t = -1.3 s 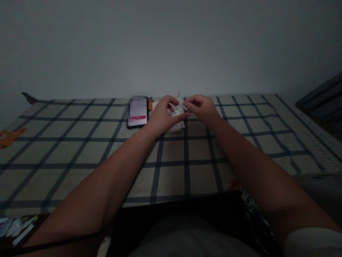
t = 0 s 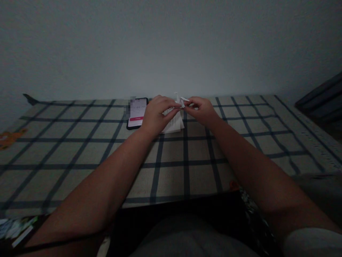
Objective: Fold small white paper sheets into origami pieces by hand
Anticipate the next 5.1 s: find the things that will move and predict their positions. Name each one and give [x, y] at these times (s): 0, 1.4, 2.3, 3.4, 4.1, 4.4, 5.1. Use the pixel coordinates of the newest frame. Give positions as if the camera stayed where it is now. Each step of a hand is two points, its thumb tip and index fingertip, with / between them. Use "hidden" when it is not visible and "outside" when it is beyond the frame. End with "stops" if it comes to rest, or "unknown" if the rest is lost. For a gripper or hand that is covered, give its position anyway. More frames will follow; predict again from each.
small white folded origami paper: [180, 102] [179, 105] [180, 106] [182, 106] [182, 114] [199, 107] [204, 109]
left hand: [180, 110]/[181, 108] [175, 106]/[176, 102] [175, 110]/[178, 108] [179, 110]/[174, 102] [181, 114]/[176, 112] [178, 112]/[175, 111] [179, 118]/[179, 118]
right hand: [182, 109]/[183, 108] [187, 106]/[179, 108] [187, 106]/[183, 106] [183, 109]/[181, 109] [182, 114]/[182, 111] [199, 103]/[198, 101] [207, 105]/[207, 104]

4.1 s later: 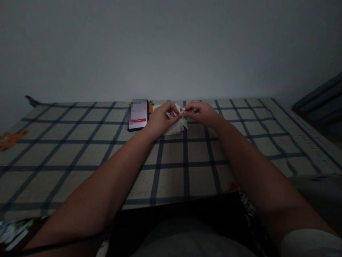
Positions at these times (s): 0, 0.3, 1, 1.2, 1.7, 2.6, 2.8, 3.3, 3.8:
small white folded origami paper: [182, 116] [199, 109] [204, 111] [200, 112] [191, 117] [184, 115] stops
left hand: [181, 116]/[176, 114] [178, 114]/[175, 113] [179, 120]/[179, 120] [180, 120]/[180, 117] [186, 124]/[183, 124] [182, 119]/[183, 118] [183, 120]/[180, 113] [183, 117]/[184, 114] [183, 117]/[185, 114]
right hand: [182, 116]/[182, 113] [199, 106]/[197, 103] [207, 107]/[206, 107] [202, 109]/[200, 107] [190, 120]/[184, 115] [189, 118]/[188, 118] [190, 118]/[188, 119] [189, 117]/[187, 116] [190, 117]/[188, 116]

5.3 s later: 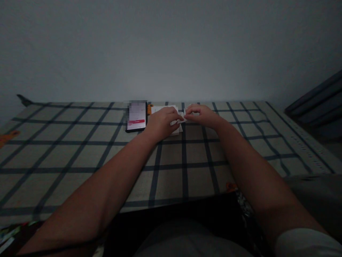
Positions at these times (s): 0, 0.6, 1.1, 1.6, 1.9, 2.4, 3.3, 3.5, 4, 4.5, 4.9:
left hand: [179, 122]/[182, 120] [180, 117]/[181, 113] [180, 113]/[178, 117] [180, 114]/[178, 118] [180, 113]/[179, 116] [182, 113]/[182, 113] [182, 116]/[180, 118] [181, 113]/[178, 118] [179, 111]/[175, 112] [179, 113]/[179, 116] [180, 114]/[178, 117]
right hand: [184, 118]/[187, 119] [185, 117]/[187, 118] [186, 118]/[185, 122] [185, 118]/[186, 122] [184, 116]/[186, 121] [184, 117]/[187, 116] [182, 110]/[186, 110] [181, 111]/[182, 109] [181, 112]/[184, 113] [181, 114]/[183, 109] [181, 114]/[183, 107]

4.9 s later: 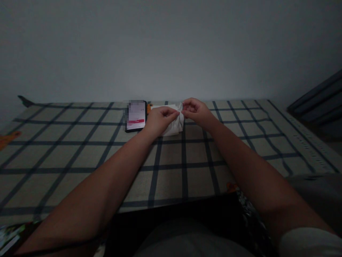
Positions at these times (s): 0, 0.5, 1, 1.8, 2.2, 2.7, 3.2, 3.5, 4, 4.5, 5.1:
right hand: [181, 113]/[183, 107] [179, 110]/[185, 110] [184, 100]/[184, 106] [179, 110]/[184, 106] [180, 113]/[185, 111] [179, 115]/[185, 113] [179, 114]/[185, 108] [178, 116]/[184, 111] [176, 117]/[182, 115] stops

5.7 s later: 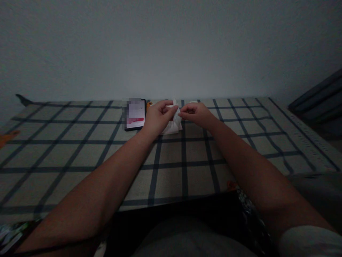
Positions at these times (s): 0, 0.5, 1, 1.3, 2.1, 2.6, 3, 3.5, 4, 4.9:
left hand: [180, 107]/[176, 106] [180, 104]/[174, 110] [178, 102]/[172, 110] [173, 103]/[171, 110] [181, 110]/[176, 117] [179, 108]/[176, 115] [176, 112]/[175, 117] [176, 112]/[175, 117] [178, 115]/[174, 118] [180, 111]/[172, 117]

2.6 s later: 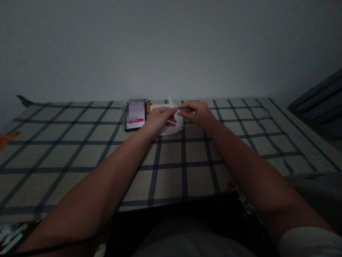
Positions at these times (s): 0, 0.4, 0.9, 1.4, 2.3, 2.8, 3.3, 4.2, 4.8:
left hand: [179, 109]/[176, 115] [176, 113]/[175, 118] [175, 112]/[175, 117] [178, 115]/[174, 118] [179, 111]/[172, 118] [180, 106]/[175, 113] [179, 104]/[176, 110] [180, 114]/[179, 110] [174, 115]/[177, 112]
right hand: [178, 114]/[178, 111] [178, 114]/[179, 114] [179, 112]/[180, 117] [179, 114]/[181, 115] [180, 115]/[181, 117] [176, 116]/[181, 118] [175, 120]/[181, 122] [178, 113]/[182, 117] [177, 115]/[183, 117]

